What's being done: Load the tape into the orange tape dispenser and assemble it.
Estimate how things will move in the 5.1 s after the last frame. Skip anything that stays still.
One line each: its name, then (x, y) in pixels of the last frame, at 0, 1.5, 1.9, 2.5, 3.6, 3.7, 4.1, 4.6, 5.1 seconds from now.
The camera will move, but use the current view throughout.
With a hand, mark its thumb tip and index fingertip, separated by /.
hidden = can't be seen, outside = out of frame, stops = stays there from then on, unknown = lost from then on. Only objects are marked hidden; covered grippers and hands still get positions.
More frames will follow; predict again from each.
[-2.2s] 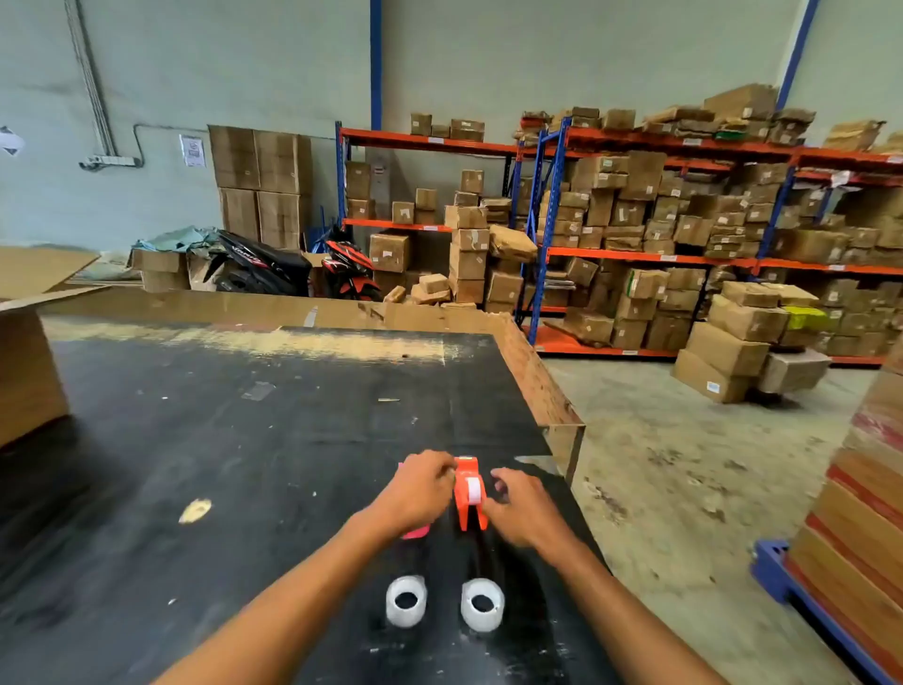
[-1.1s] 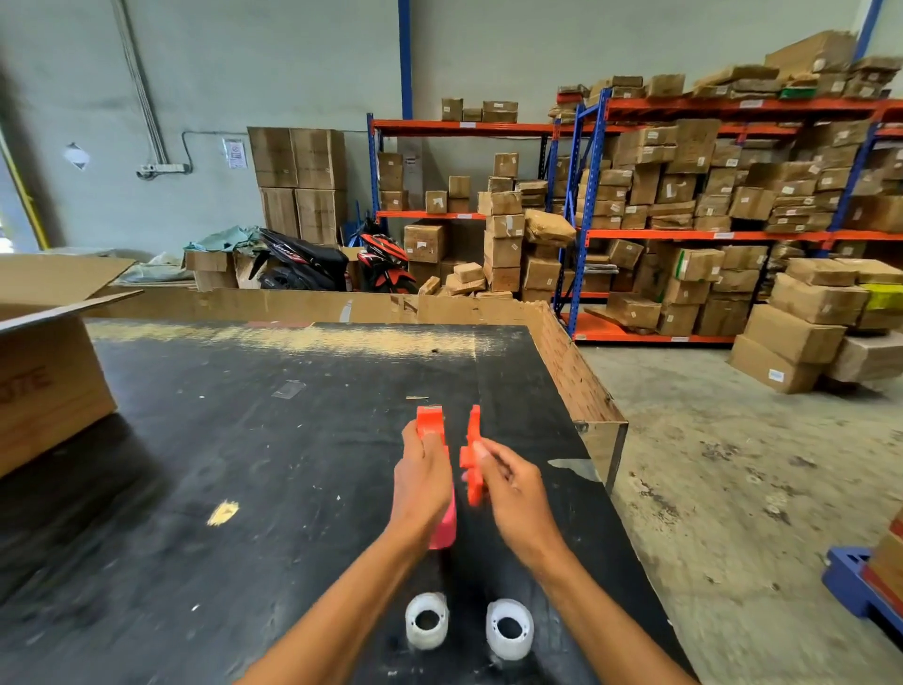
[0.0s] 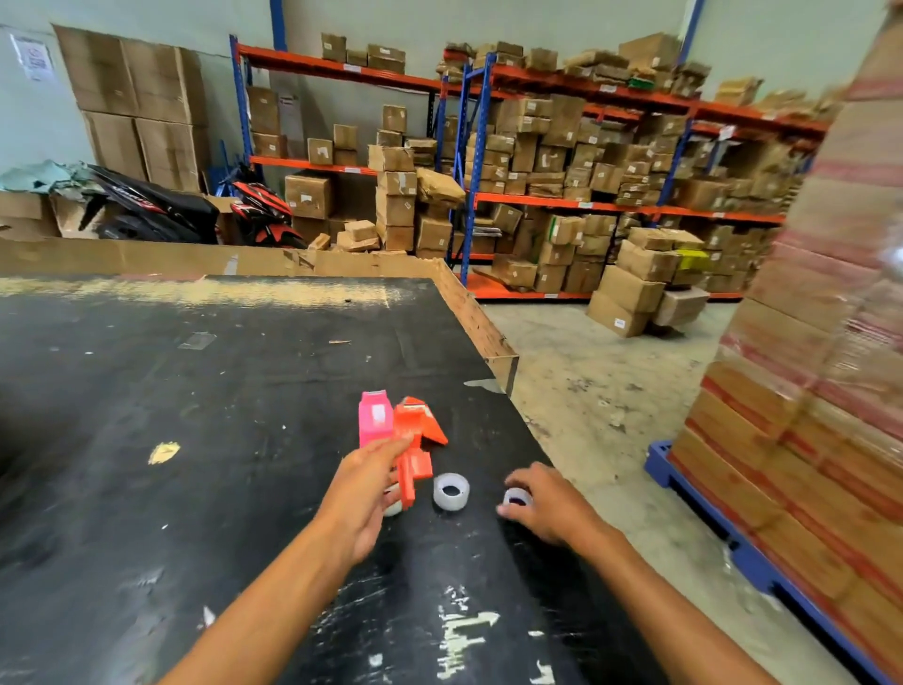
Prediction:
orange tape dispenser body: (409, 466) (348, 419) (363, 415) (408, 408) (378, 416) (377, 427) (352, 440) (344, 476) (372, 427)
orange dispenser side plate: (422, 421) (421, 416) (413, 397) (434, 401) (404, 422) (401, 431) (377, 444) (368, 480) (391, 432)
clear tape roll: (450, 491) (367, 438) (371, 435) (409, 430) (396, 445) (395, 452) (380, 458) (378, 488) (389, 453)
left hand: (413, 438)/(422, 447) (350, 412)/(367, 420) (363, 406)/(378, 413) (403, 397)/(418, 407) (377, 406)/(400, 399) (374, 413)/(397, 407) (356, 420)/(379, 414) (349, 444)/(373, 433) (375, 407)/(394, 393)
right hand: (499, 507)/(507, 487) (421, 404)/(416, 418) (412, 399)/(404, 394) (436, 412)/(423, 392) (395, 392)/(384, 361) (396, 398)/(379, 374) (353, 465)/(350, 420) (355, 431)/(369, 428) (383, 375)/(384, 379)

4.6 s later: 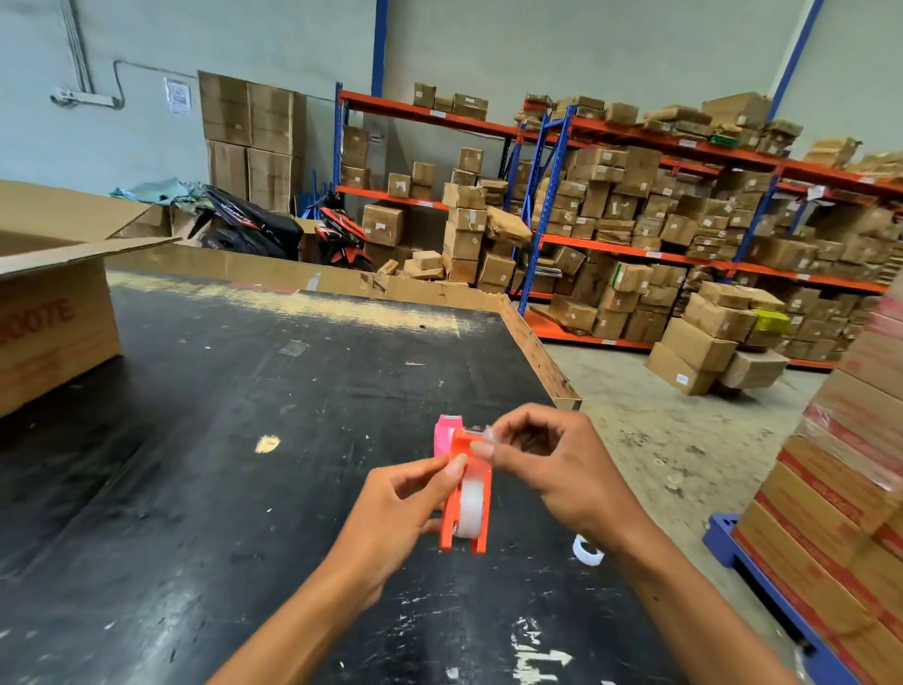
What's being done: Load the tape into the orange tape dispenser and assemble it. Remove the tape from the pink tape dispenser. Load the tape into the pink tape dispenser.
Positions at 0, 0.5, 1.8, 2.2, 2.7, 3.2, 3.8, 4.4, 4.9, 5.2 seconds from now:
orange tape dispenser body: (463, 487) (484, 448) (507, 447) stops
orange dispenser side plate: (485, 494) (503, 453) (522, 449) stops
clear tape roll: (470, 506) (486, 467) (510, 449) hidden hidden hidden (510, 449) stops
clear tape roll: (462, 521) (462, 521) (462, 521) (462, 521) (462, 521) (462, 521) (462, 521) (462, 521) (468, 466) (493, 451)
white tape core ring: (458, 435) (458, 435) (458, 435) (458, 435) (454, 444) (487, 424) (517, 488) (508, 547) stops
small translucent tape spindle: hidden hidden hidden hidden hidden (484, 424) (475, 494) (442, 506) (449, 466) (483, 452)
left hand: (462, 459)/(480, 454) (484, 430)/(496, 420) (491, 435)/(505, 441) (477, 472)/(460, 452) (465, 470)/(443, 458) (447, 442)/(434, 415) (476, 482)/(485, 490) (442, 494)/(450, 495) (447, 459)/(455, 458) (481, 452)/(483, 447)
right hand: (473, 449)/(483, 448) (487, 402)/(490, 406) (508, 426)/(511, 449) (463, 442)/(467, 446) (461, 444)/(463, 437) (484, 435)/(480, 413) (514, 491)/(513, 488) (473, 510)/(477, 496) (468, 469)/(477, 428) (492, 464)/(500, 416)

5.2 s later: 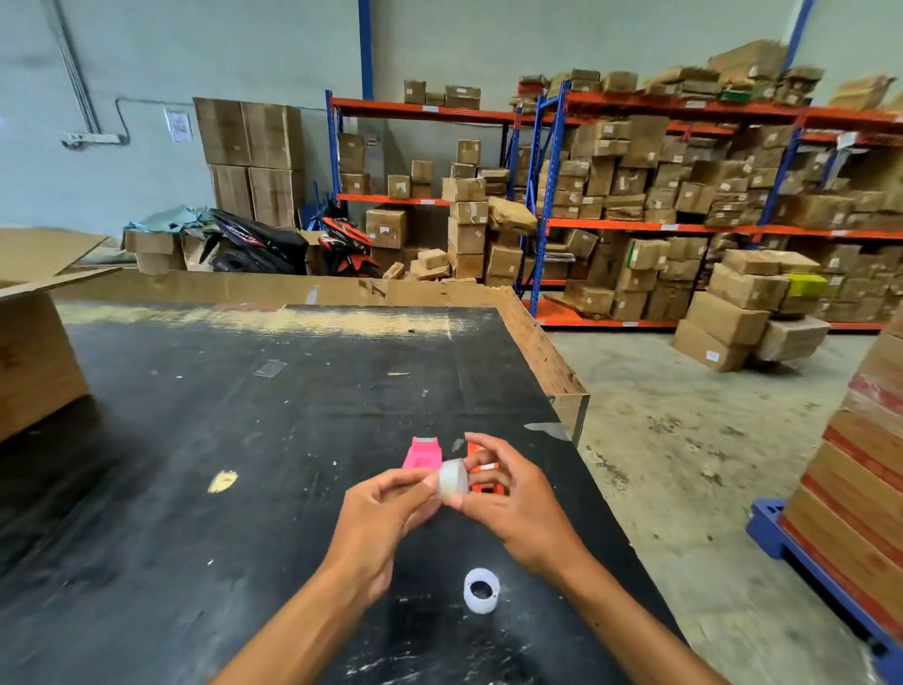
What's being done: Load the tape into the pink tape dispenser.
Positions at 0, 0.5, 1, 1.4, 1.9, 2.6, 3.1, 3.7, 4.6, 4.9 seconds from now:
clear tape roll: (453, 479) (468, 458) (462, 459) (469, 452) (468, 447) (461, 445) (434, 442) (423, 464) stops
small translucent tape spindle: (439, 482) (464, 458) (463, 460) (469, 452) (469, 447) (461, 445) (434, 442) hidden hidden hidden
left hand: (435, 483)/(439, 476) (451, 457)/(462, 463) (450, 448)/(457, 457) (458, 439)/(466, 444) (477, 447)/(479, 438) (457, 432)/(464, 432) (448, 455)/(430, 426) (432, 488)/(418, 468) stops
right hand: (445, 498)/(456, 438) (460, 476)/(473, 405) (457, 476)/(466, 416) (460, 470)/(469, 410) (469, 459)/(465, 392) (458, 463)/(461, 406) (441, 442)/(435, 421) (418, 444)/(426, 437) (414, 469)/(413, 457) (415, 455)/(417, 455)

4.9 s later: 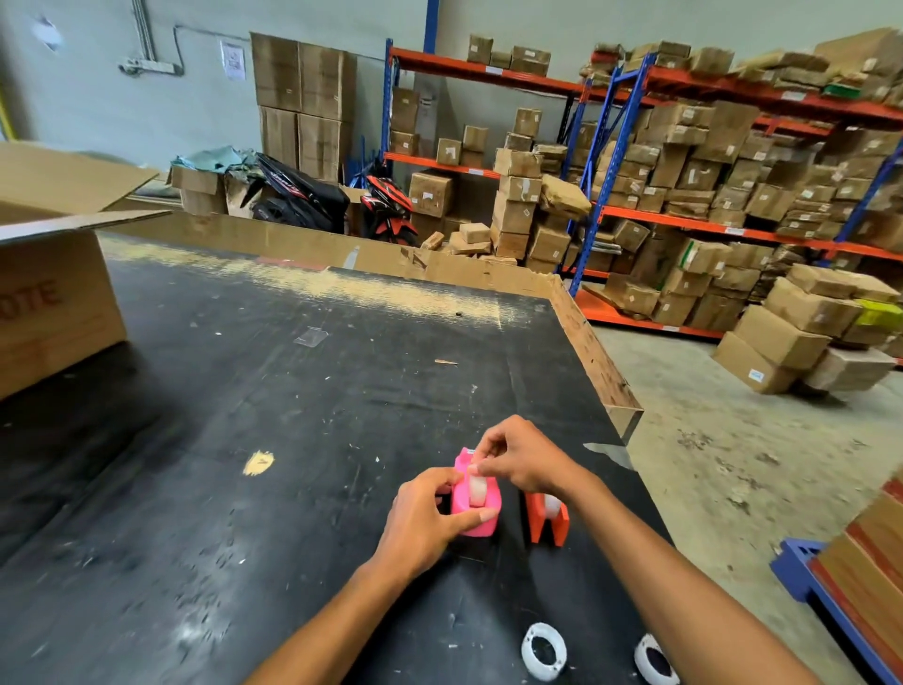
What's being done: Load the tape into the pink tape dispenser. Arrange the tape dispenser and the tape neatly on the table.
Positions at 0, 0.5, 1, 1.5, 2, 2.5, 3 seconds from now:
white tape core ring: (656, 661) (656, 661) (656, 661) (656, 661) (655, 657) (501, 615) (410, 498)
white tape core ring: (543, 651) (543, 651) (543, 651) (543, 651) (544, 648) (385, 583) (345, 494)
left hand: (495, 515)/(476, 480) (492, 521)/(466, 480) (495, 519)/(473, 480) (490, 512)/(450, 448) outside/(570, 609) (408, 607)/(401, 570) (354, 503)/(357, 472)
right hand: (472, 470)/(474, 469) (471, 450)/(474, 455) (471, 444)/(469, 452) (516, 436)/(507, 438) (633, 674)/(631, 615) (490, 631)/(482, 589) (407, 499)/(403, 483)

